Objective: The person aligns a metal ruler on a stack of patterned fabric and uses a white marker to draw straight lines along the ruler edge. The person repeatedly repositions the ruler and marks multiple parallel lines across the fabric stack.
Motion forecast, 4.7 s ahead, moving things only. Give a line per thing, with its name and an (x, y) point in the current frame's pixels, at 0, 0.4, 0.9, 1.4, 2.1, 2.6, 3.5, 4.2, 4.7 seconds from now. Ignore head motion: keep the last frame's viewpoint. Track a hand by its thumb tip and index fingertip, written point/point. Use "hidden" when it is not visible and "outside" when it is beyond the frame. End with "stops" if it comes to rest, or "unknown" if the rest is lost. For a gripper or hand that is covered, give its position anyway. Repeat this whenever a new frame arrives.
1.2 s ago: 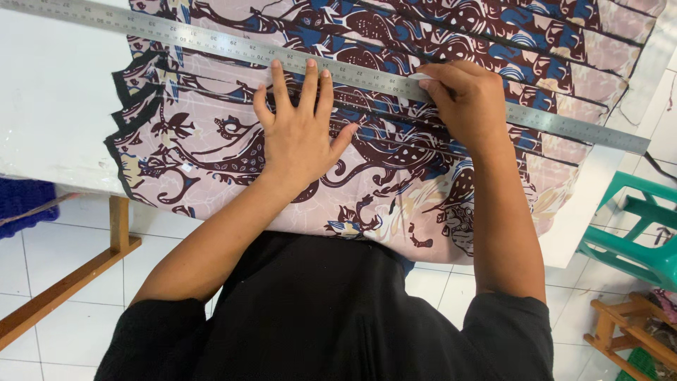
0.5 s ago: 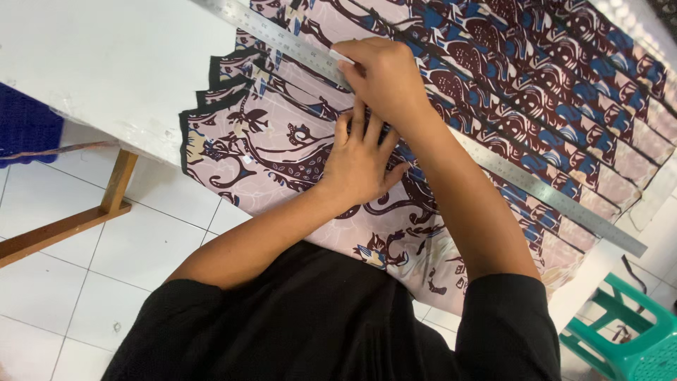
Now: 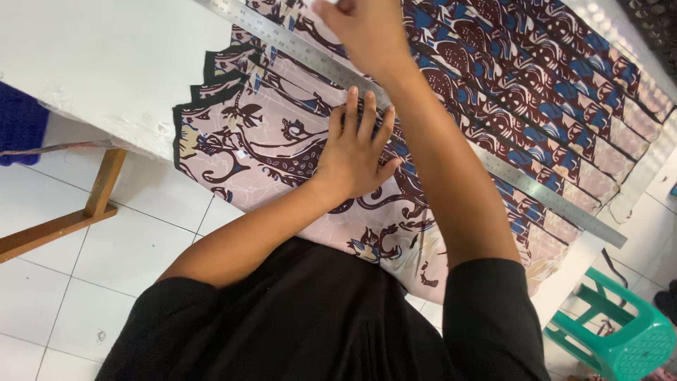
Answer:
long metal ruler: (370, 92) (380, 96) (391, 102) (397, 100) (416, 109) (426, 113) (423, 115) (427, 112) (404, 102)
white tailor's chalk: (315, 5) (445, 101) (439, 99) (433, 95) (527, 162) (574, 193) (614, 244) (526, 214) (523, 203)
left hand: (397, 161)/(389, 107) (399, 160)/(406, 112) (403, 159)/(409, 112) (408, 157)/(414, 111) (416, 162)/(421, 118) (420, 165)/(425, 121) (416, 163)/(419, 122) (363, 128)/(342, 72) (350, 125)/(333, 71)
right hand: (319, 4)/(334, 5) (450, 101)/(450, 94) (446, 101)/(449, 91) (437, 107)/(434, 91) (531, 171)/(532, 158) (580, 202)/(583, 193) (607, 237)/(612, 239) (521, 204)/(527, 205) (524, 197)/(530, 196)

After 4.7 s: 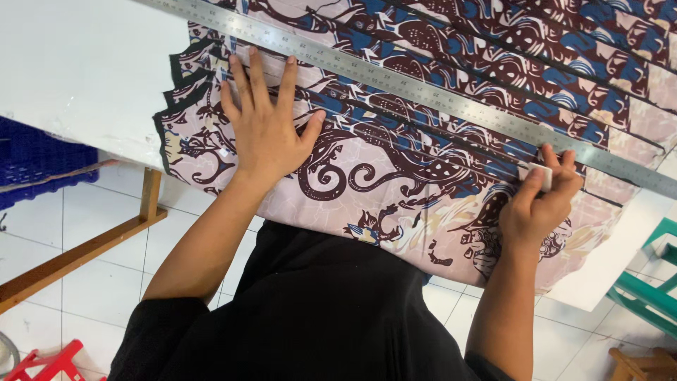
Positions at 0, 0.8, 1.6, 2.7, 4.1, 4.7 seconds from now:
long metal ruler: (379, 77) (378, 82) (427, 89) (433, 87) (409, 78) (420, 82)
white tailor's chalk: (541, 177) (541, 184) (556, 180) (556, 175) stops
left hand: (321, 113)/(290, 58) (323, 111)/(288, 58) (330, 110)/(297, 58) (337, 103)/(304, 47) (333, 104)/(303, 45) (433, 143)/(434, 86)
right hand: (541, 170)/(550, 168) (541, 175)/(551, 174) (558, 172)/(567, 167) (559, 168)/(565, 166) stops

